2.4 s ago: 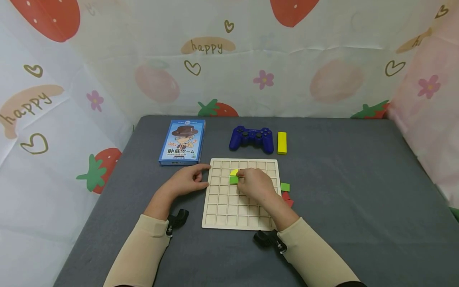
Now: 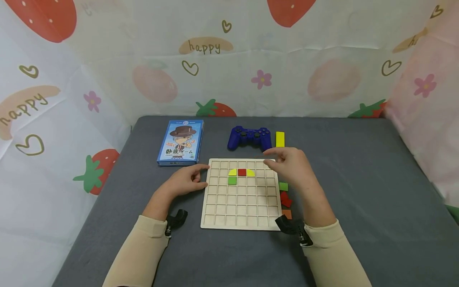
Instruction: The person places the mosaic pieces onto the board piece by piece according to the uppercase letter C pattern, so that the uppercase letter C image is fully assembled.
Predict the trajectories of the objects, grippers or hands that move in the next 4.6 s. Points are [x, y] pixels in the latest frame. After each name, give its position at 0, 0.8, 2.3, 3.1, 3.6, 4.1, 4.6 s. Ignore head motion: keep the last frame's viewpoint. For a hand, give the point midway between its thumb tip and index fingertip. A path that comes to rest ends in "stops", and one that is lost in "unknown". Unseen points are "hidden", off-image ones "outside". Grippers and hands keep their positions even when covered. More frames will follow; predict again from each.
green square tile: [283, 187] [283, 187] [283, 187] [289, 171] [287, 161] [278, 157] [255, 164]
right hand: [259, 157] [281, 160] [279, 184] [285, 169] [283, 160] [274, 157] [253, 163]

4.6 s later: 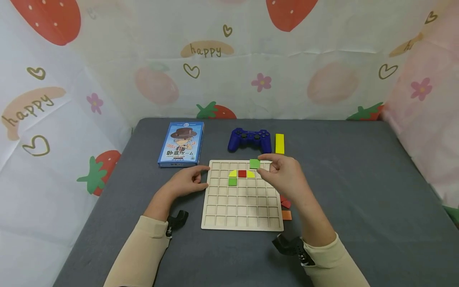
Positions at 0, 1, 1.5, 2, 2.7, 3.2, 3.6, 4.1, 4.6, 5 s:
green square tile: [255, 164] [232, 183] [232, 190] stops
right hand: [253, 164] [232, 180] [232, 187] [231, 188] [233, 181] [247, 169] [263, 167] [275, 176] [279, 187] [276, 192]

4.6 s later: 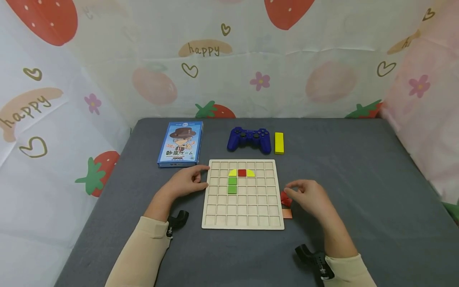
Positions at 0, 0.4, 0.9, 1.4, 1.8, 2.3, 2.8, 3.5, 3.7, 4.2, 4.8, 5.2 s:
red quarter-circle tile: [284, 195] [284, 194] [284, 194] [285, 192] [289, 185] [288, 175] [281, 169] [259, 168] [250, 171] [235, 183] [230, 194] [232, 198]
right hand: [279, 186] [276, 191] [279, 192] [282, 191] [285, 183] [283, 175] [277, 171] [257, 169] [249, 172] [235, 183] [230, 193] [232, 198]

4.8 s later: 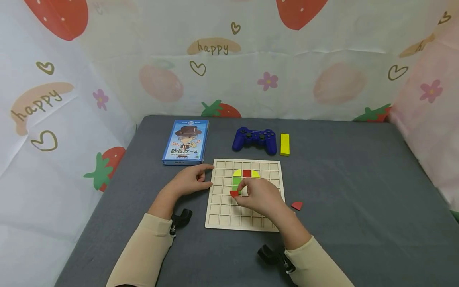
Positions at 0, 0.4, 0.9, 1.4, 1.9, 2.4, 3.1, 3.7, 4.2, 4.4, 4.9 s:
orange square tile: [291, 215] [291, 215] [291, 215] [291, 215] [291, 215] [291, 215] [291, 215] [292, 216] [293, 211] [295, 206] [294, 191]
right hand: [234, 192] [236, 197] [236, 196] [240, 193] [252, 192] [267, 193] [284, 206] [288, 212] [289, 208] [291, 204] [290, 190]

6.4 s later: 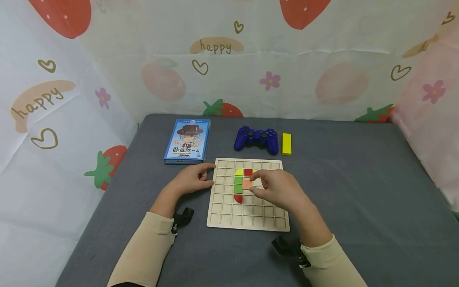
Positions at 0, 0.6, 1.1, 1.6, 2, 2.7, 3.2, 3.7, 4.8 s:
orange square tile: [247, 185] [248, 194] [247, 199] stops
right hand: [246, 184] [246, 192] [246, 196] [246, 195] [252, 190] [270, 187] [286, 189] [296, 198] [288, 195]

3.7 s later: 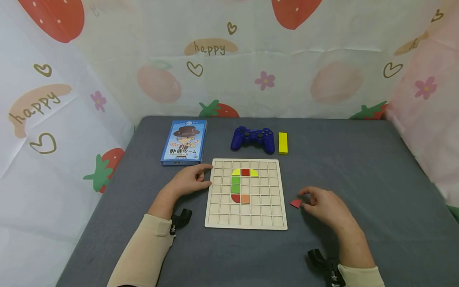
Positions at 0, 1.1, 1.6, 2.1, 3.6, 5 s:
red quarter-circle tile: [296, 203] [293, 199] [296, 197] [297, 196] [279, 177] [254, 198]
right hand: [293, 197] [285, 194] [285, 192] [289, 193] [272, 177] [248, 196]

